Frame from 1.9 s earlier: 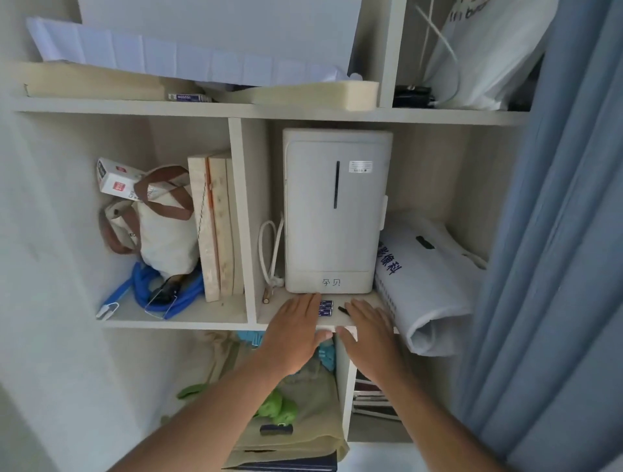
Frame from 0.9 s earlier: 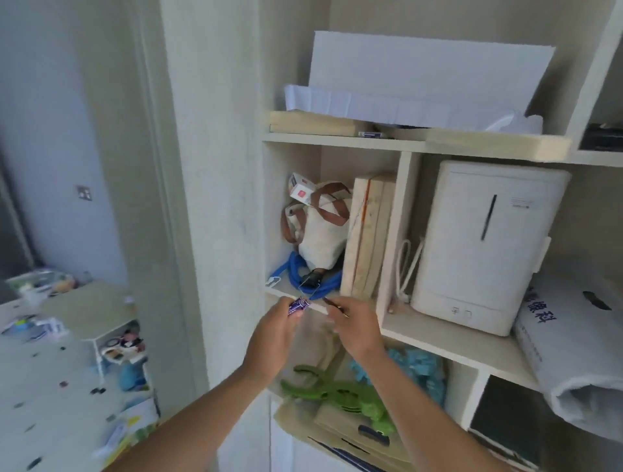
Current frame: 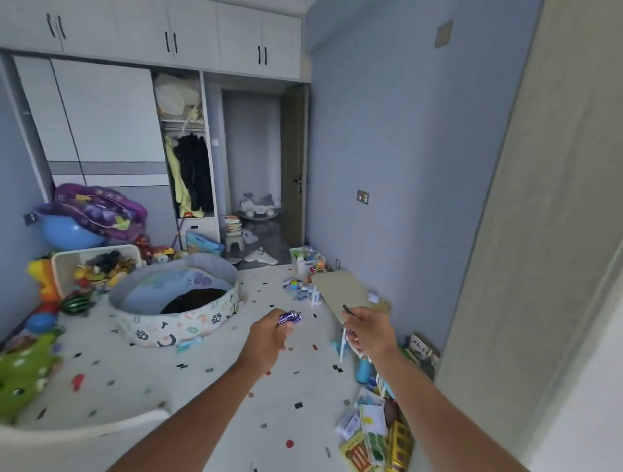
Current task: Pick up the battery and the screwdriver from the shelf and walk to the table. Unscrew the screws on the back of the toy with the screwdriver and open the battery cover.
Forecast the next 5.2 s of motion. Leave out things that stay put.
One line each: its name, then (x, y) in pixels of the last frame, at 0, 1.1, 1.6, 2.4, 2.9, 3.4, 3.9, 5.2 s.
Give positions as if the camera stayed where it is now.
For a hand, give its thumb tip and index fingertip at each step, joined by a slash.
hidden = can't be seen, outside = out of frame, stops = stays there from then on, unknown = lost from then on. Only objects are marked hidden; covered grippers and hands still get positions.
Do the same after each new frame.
dark blue AA battery: (288, 314) (287, 242) (313, 240) (347, 267) (358, 298) (361, 305) stops
dark blue AA battery: (290, 317) (287, 242) (313, 241) (347, 267) (358, 297) (359, 304) stops
dark blue AA battery: (292, 319) (288, 244) (314, 242) (347, 269) (357, 298) (358, 305) stops
small black screwdriver: (349, 312) (298, 229) (322, 230) (354, 254) (362, 279) (359, 281) (358, 283) (362, 278)
left hand: (291, 325)/(294, 329) (284, 245)/(288, 245) (311, 243)/(313, 243) (346, 267)/(347, 268) (356, 296)/(358, 298) (354, 302)/(361, 302) (356, 305)/(362, 302) (371, 297)/(377, 293)
right hand: (348, 323)/(346, 326) (303, 240)/(302, 241) (326, 243)/(326, 244) (356, 268)/(357, 269) (363, 293)/(364, 293) (366, 296)/(367, 295) (370, 296)/(371, 295) (376, 289)/(375, 288)

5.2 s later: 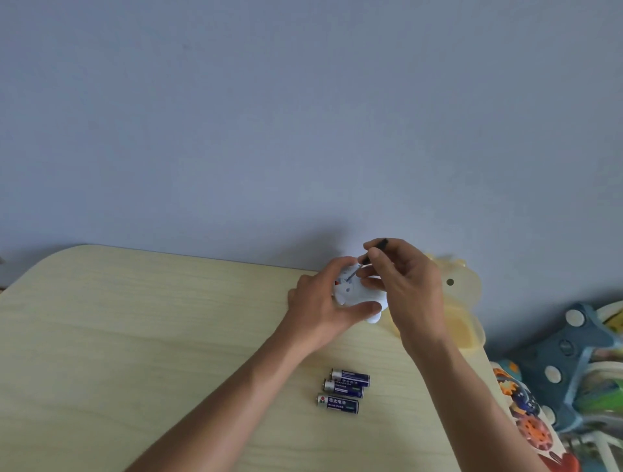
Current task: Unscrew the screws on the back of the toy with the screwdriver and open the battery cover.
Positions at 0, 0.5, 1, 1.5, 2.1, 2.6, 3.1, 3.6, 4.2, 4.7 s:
small black screwdriver: (366, 259) (360, 260) (354, 256) (352, 258) (354, 260) (355, 258) (363, 255) (422, 386) (416, 414) (416, 414)
left hand: (380, 305)/(357, 261) (373, 297)/(359, 265) (373, 298)/(358, 273) (372, 300)/(360, 274) (375, 299)/(360, 275) (374, 300)/(360, 273) (377, 302)/(362, 264) (379, 314)/(364, 266) (372, 310)/(362, 266) (371, 309)/(353, 282)
right hand: (375, 251)/(366, 250) (365, 253)/(356, 256) (354, 251)/(349, 239) (362, 244)/(350, 233) (353, 246)/(358, 246) (351, 247)/(353, 230) (373, 247)/(370, 232) (410, 363)/(407, 343) (393, 292)/(370, 280) (385, 278)/(341, 278)

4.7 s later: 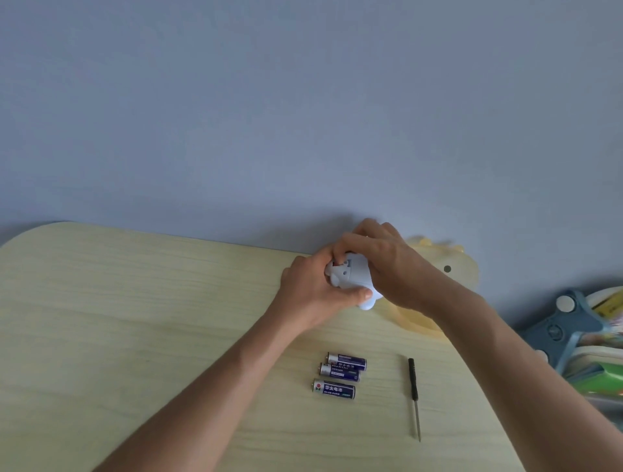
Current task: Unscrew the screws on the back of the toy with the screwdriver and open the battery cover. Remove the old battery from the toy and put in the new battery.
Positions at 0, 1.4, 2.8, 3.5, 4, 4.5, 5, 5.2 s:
pale blue battery cover: (361, 273) (375, 261) (451, 389) stops
orange AA battery: hidden (357, 263) (357, 263) (356, 265) (386, 259) (417, 313) stops
left hand: (370, 293)/(350, 266) (371, 294)/(361, 249) (356, 296)/(344, 261) (359, 299)/(351, 261) (363, 301)/(353, 257) (360, 300)/(350, 259) (361, 294)/(346, 255) (355, 290)/(342, 255)
right hand: (384, 262)/(339, 261) (363, 273)/(368, 239) (372, 263)/(345, 257) (360, 261)/(345, 261) (389, 245)/(395, 243) (415, 289)/(423, 294) (372, 287)/(393, 259) (336, 312)/(370, 254)

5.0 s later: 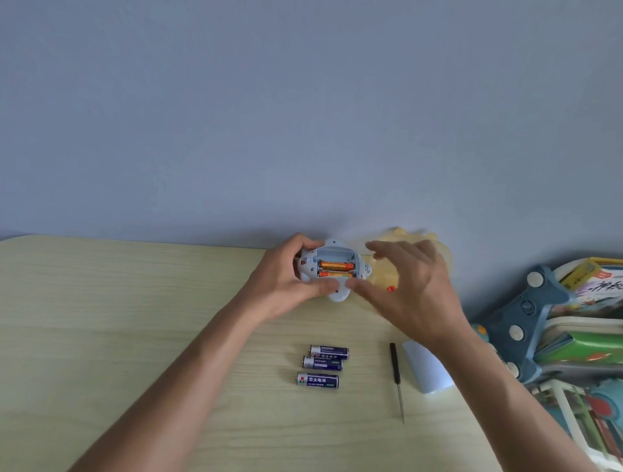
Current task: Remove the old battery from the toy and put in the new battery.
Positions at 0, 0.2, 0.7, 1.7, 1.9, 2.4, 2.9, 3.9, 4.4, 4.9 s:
orange AA battery: (337, 266) (337, 266) (337, 266) (322, 269) (329, 272) (395, 260) (399, 303) hidden hidden hidden
left hand: (341, 285)/(324, 248) (335, 282)/(320, 248) (329, 285)/(343, 265) (332, 287)/(338, 253) (336, 290)/(337, 245) (331, 283)/(325, 247) stops
right hand: (350, 277)/(369, 248) (317, 305)/(347, 245) (318, 302)/(333, 260) (334, 262)/(331, 261) (341, 275)/(339, 270) (410, 253)/(400, 248) (393, 283)/(398, 280) (358, 272)/(314, 271) (349, 272)/(321, 275) (330, 277)/(326, 272)

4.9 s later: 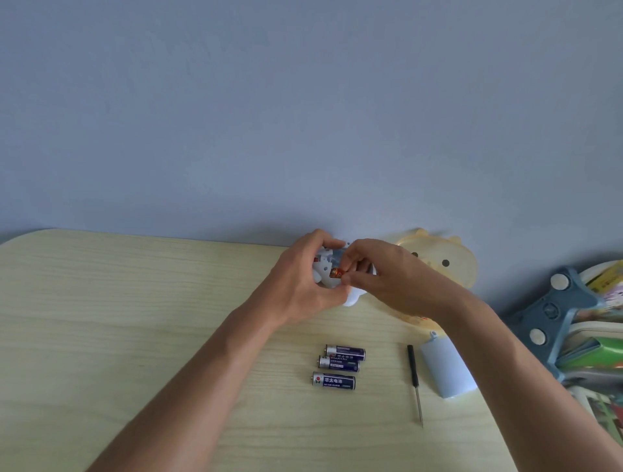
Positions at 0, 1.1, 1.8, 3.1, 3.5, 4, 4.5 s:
dark blue AA battery: (346, 351) (346, 351) (341, 352) (349, 252) (348, 253) stops
dark blue AA battery: (339, 364) (339, 364) (339, 364) (339, 364) (339, 364) (339, 364) (345, 347)
orange AA battery: (343, 273) (406, 297) (424, 306) stops
right hand: (346, 276)/(343, 271) (400, 288)/(403, 284) (341, 348)/(319, 341) (352, 257)/(339, 244) (351, 261)/(343, 255) (347, 332)/(342, 323) (338, 352)/(322, 345)

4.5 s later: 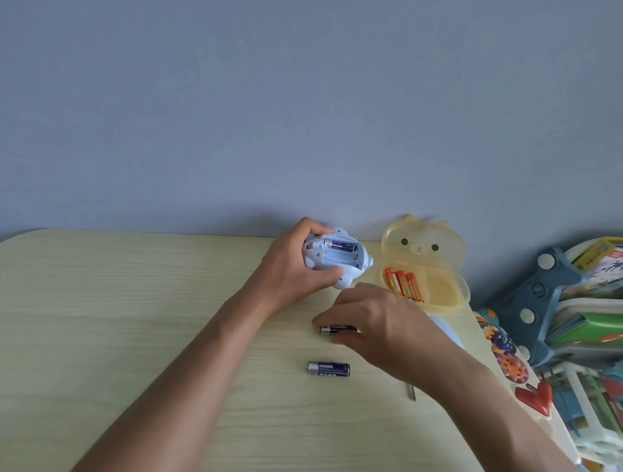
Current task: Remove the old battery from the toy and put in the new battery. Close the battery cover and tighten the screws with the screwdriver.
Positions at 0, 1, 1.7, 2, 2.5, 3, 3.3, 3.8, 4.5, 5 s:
dark blue AA battery: (339, 330) (344, 250) (341, 253) stops
dark blue AA battery: (329, 369) (329, 369) (329, 369) (329, 369) (326, 364) (365, 251) (347, 249) (337, 257) (337, 259) (341, 261)
right hand: (332, 335)/(317, 328) (353, 249)/(355, 245) (349, 257)/(351, 260) (338, 302)/(333, 285) (316, 364)/(298, 353) (369, 253)/(369, 240) (354, 249)/(349, 237) (340, 258)/(332, 255) (341, 260)/(331, 260) (434, 336)/(441, 312)

